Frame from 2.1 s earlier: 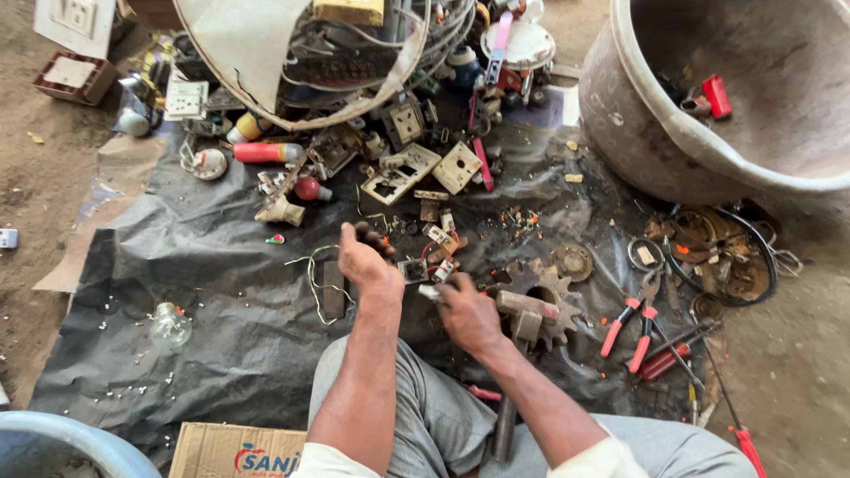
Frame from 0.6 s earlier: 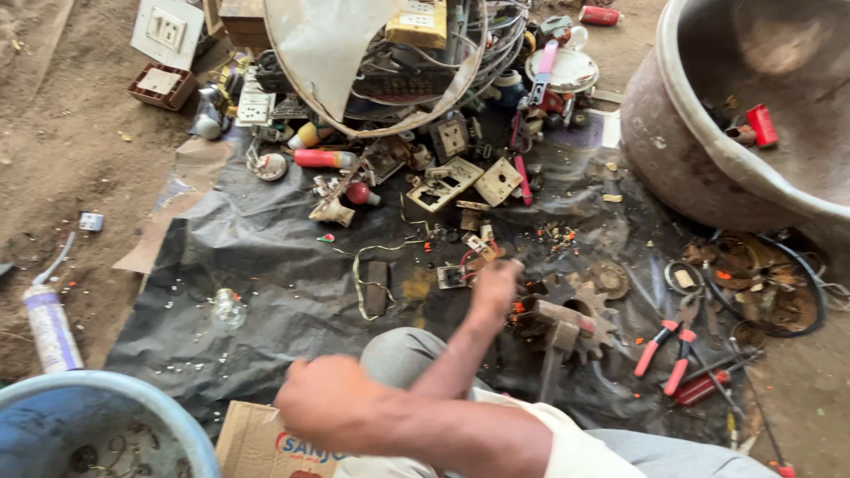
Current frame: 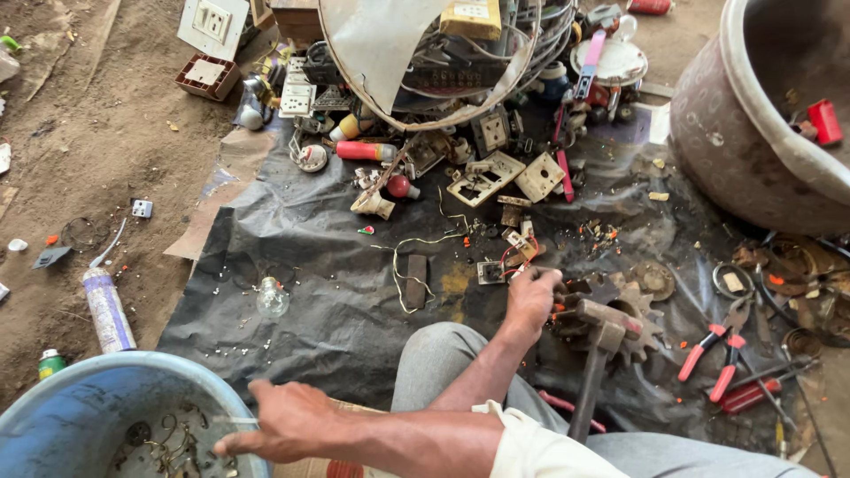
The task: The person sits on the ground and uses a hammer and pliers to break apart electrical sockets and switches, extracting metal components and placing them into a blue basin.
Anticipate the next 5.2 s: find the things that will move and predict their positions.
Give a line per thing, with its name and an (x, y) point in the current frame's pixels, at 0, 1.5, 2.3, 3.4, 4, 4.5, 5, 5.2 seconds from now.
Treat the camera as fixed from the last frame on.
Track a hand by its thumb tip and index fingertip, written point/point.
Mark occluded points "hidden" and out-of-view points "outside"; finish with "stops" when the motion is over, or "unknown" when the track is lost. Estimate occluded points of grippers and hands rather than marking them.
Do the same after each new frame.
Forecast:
blue plastic basin: (127, 428) (292, 269) (303, 277) (296, 281) stops
white socket box housing: (539, 178) (539, 178) (539, 178) (539, 178) (539, 178) (539, 178) (550, 177) (547, 223)
white socket faceplate: (539, 175) (539, 175) (539, 175) (539, 175) (539, 175) (539, 175) (554, 178) (562, 200)
small green screwdriver: hidden hidden hidden (664, 277) (673, 321) (663, 322) stops
left hand: (559, 270)/(561, 275) (581, 290)/(573, 293) (588, 287)/(577, 288) (511, 220)/(506, 214) (487, 237)/(482, 242) (546, 233)/(544, 211) (552, 170)/(546, 157) (523, 212)/(551, 208)
right hand: (223, 454)/(264, 394) (419, 255)/(428, 241) (422, 260)/(452, 226) (627, 284)/(629, 264) (653, 325)/(647, 313) (647, 327)/(646, 315) (641, 319)/(635, 308) (639, 317)/(633, 305)

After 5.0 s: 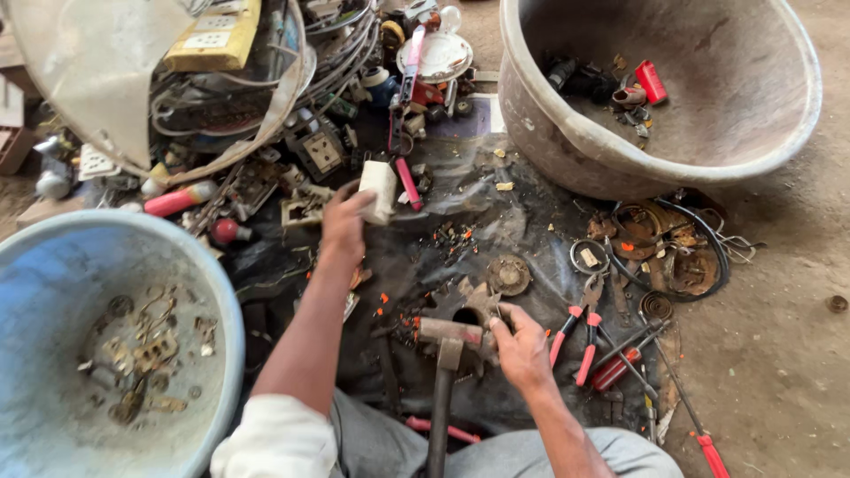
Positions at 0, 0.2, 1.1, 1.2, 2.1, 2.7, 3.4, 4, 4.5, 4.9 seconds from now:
hammer with metal handle: (446, 376) (446, 376) (446, 376) (446, 376) (445, 382) (494, 340) (538, 346) (506, 351) (517, 351) (487, 329)
white socket box housing: (377, 193) (372, 246) (430, 339) (424, 346) (417, 293) (440, 303) (442, 299) (461, 311) (448, 302) (452, 310)
white socket faceplate: (382, 193) (391, 215) (437, 338) (433, 348) (423, 301) (443, 308) (444, 304) (466, 308) (448, 311) (447, 286)
small green screwdriver: (502, 316) (499, 321) (468, 350) (460, 346) (497, 379) (497, 379) (497, 379) (497, 379) (497, 379) hidden
left hand: (371, 187)/(370, 172) (341, 241)/(372, 229) (400, 327)/(429, 315) (407, 323)/(438, 324) (414, 302)/(398, 277) (441, 328)/(428, 298) (445, 325)/(428, 291) (441, 332)/(451, 281) (439, 322)/(431, 287) (422, 313)/(430, 292)
right hand: (494, 320)/(491, 308) (491, 319)/(487, 307) (454, 343)/(460, 314) (451, 344)/(454, 315) (437, 387)/(432, 394) (491, 359)/(515, 326) (520, 366)/(539, 338) (502, 367)/(500, 354) (506, 374)/(519, 346) (489, 354)/(508, 326)

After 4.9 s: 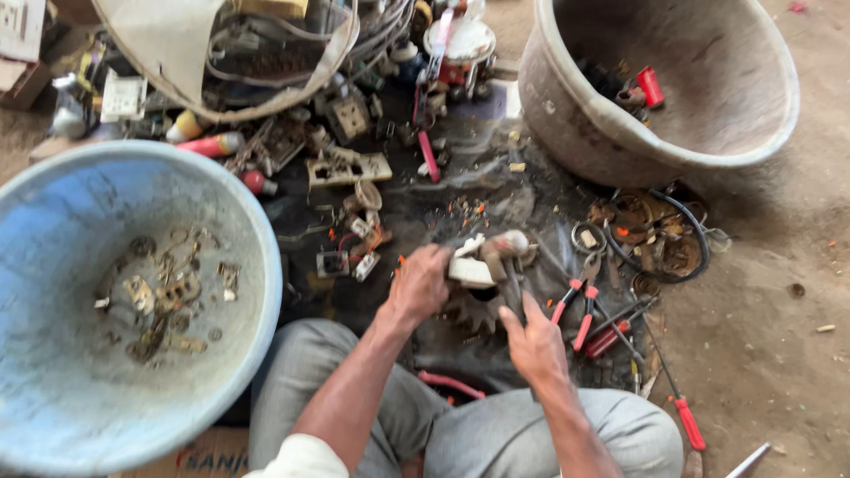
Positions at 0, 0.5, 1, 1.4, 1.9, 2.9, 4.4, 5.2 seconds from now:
hammer with metal handle: (511, 280) (539, 311) stops
white socket box housing: (470, 271) (450, 253) (463, 290) (469, 295) (416, 264) (465, 298) (386, 261) (386, 261)
white socket faceplate: (469, 247) (459, 228) (480, 268) (484, 283) (500, 273) (447, 342) stops
left hand: (442, 272)/(452, 253) (436, 263)/(436, 230) (448, 290)/(461, 256) (473, 306)/(463, 248) (411, 261)/(412, 232) (460, 288)/(461, 270) (467, 273)/(473, 268) (464, 287)/(466, 289)
right hand: (505, 310)/(523, 286) (528, 311)/(525, 316) (510, 320)/(539, 291) (491, 301)/(494, 285) (524, 284)/(513, 271) (481, 295)/(491, 280) (498, 299)/(475, 282) (470, 317)/(474, 287)

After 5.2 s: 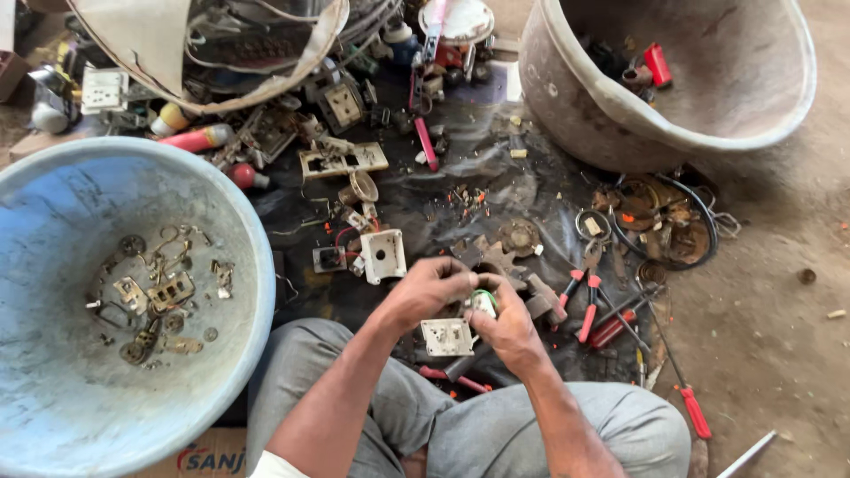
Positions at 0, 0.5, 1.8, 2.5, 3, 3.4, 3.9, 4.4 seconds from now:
small white socket insert: (482, 304) (482, 305) (486, 305) (483, 297) (447, 283) hidden hidden hidden
short red and green wires: (483, 292) (475, 272) hidden hidden hidden hidden (503, 282) hidden
left hand: (465, 281)/(467, 283) (467, 275)/(469, 279) (486, 319)/(494, 279) (486, 313)/(485, 277) (451, 259)/(462, 247) (475, 289)/(482, 249) (458, 257)/(457, 239) (423, 249)/(411, 241)
right hand: (471, 312)/(475, 281) (471, 303)/(462, 298) (497, 289)/(482, 276) (503, 284)/(488, 278) (494, 287)/(491, 276) (480, 302)/(475, 282) (526, 296)/(523, 294) (807, 450)/(818, 451)

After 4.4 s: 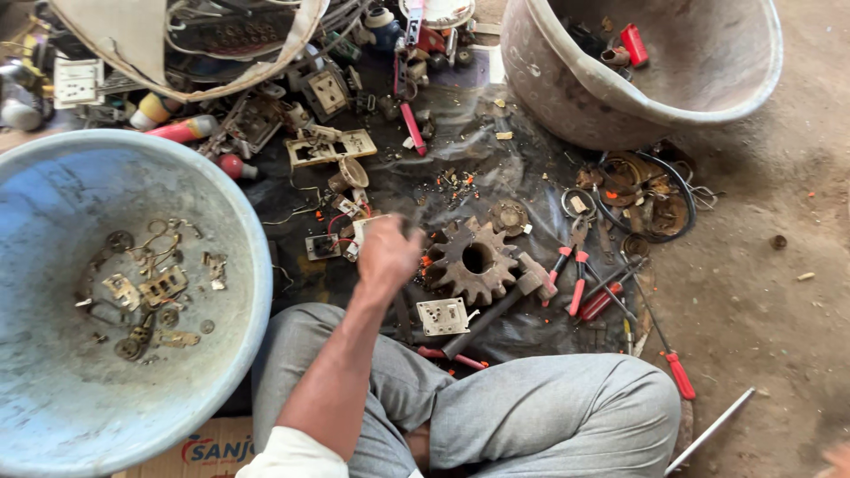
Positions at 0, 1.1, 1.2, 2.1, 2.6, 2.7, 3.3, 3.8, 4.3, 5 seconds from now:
hammer with metal handle: (501, 307) (501, 307) (501, 307) (501, 307) (498, 309) (500, 308) (530, 280) (496, 279) (491, 279) (471, 281)
small white socket insert: hidden (478, 271) (477, 270) (459, 259) (449, 252) (450, 251) (451, 250) (451, 250) (453, 264) (441, 260)
left hand: (416, 232)/(404, 225) (444, 281)/(436, 251) (487, 301)/(473, 261) (458, 261)/(451, 236) (452, 264)/(443, 241) (453, 263)/(443, 241) (453, 260)/(443, 242) (451, 263)/(443, 243) (433, 269)/(452, 249) (426, 266)/(434, 255)
right hand: (782, 400)/(792, 402) (485, 266)/(479, 260) (478, 269)/(475, 263) (411, 258)/(412, 229) (503, 302)/(502, 305) (499, 303)/(497, 302) (515, 297)/(528, 277) (490, 301)/(512, 272) (484, 298)/(508, 266) (470, 304)/(485, 271)

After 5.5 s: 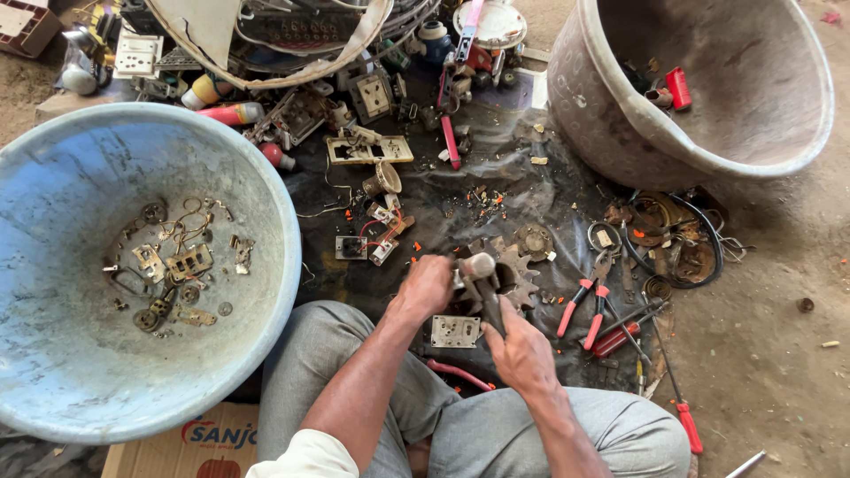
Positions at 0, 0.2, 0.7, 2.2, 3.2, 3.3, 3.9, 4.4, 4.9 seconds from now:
hammer with metal handle: (487, 299) (515, 301) (515, 306) (491, 296) (506, 301) (506, 302) (513, 307) stops
small white socket insert: (457, 279) (456, 276) (458, 278) (455, 269) (456, 266) (456, 266) (441, 248) (454, 241) (449, 247)
left hand: (447, 279)/(453, 271) (447, 276)/(460, 264) (453, 285)/(444, 263) (456, 266)/(452, 259) (452, 268)/(449, 261) (452, 269)/(450, 262) (434, 246)/(435, 240) (452, 254)/(449, 228) (447, 248)/(456, 227)
right hand: (487, 324)/(503, 294) (504, 319)/(522, 294) (502, 318)/(502, 314) (484, 315)/(497, 288) (494, 322)/(511, 292) (494, 324)/(517, 291) (499, 323)/(504, 304) (496, 321)/(496, 317) (498, 320)/(498, 315)

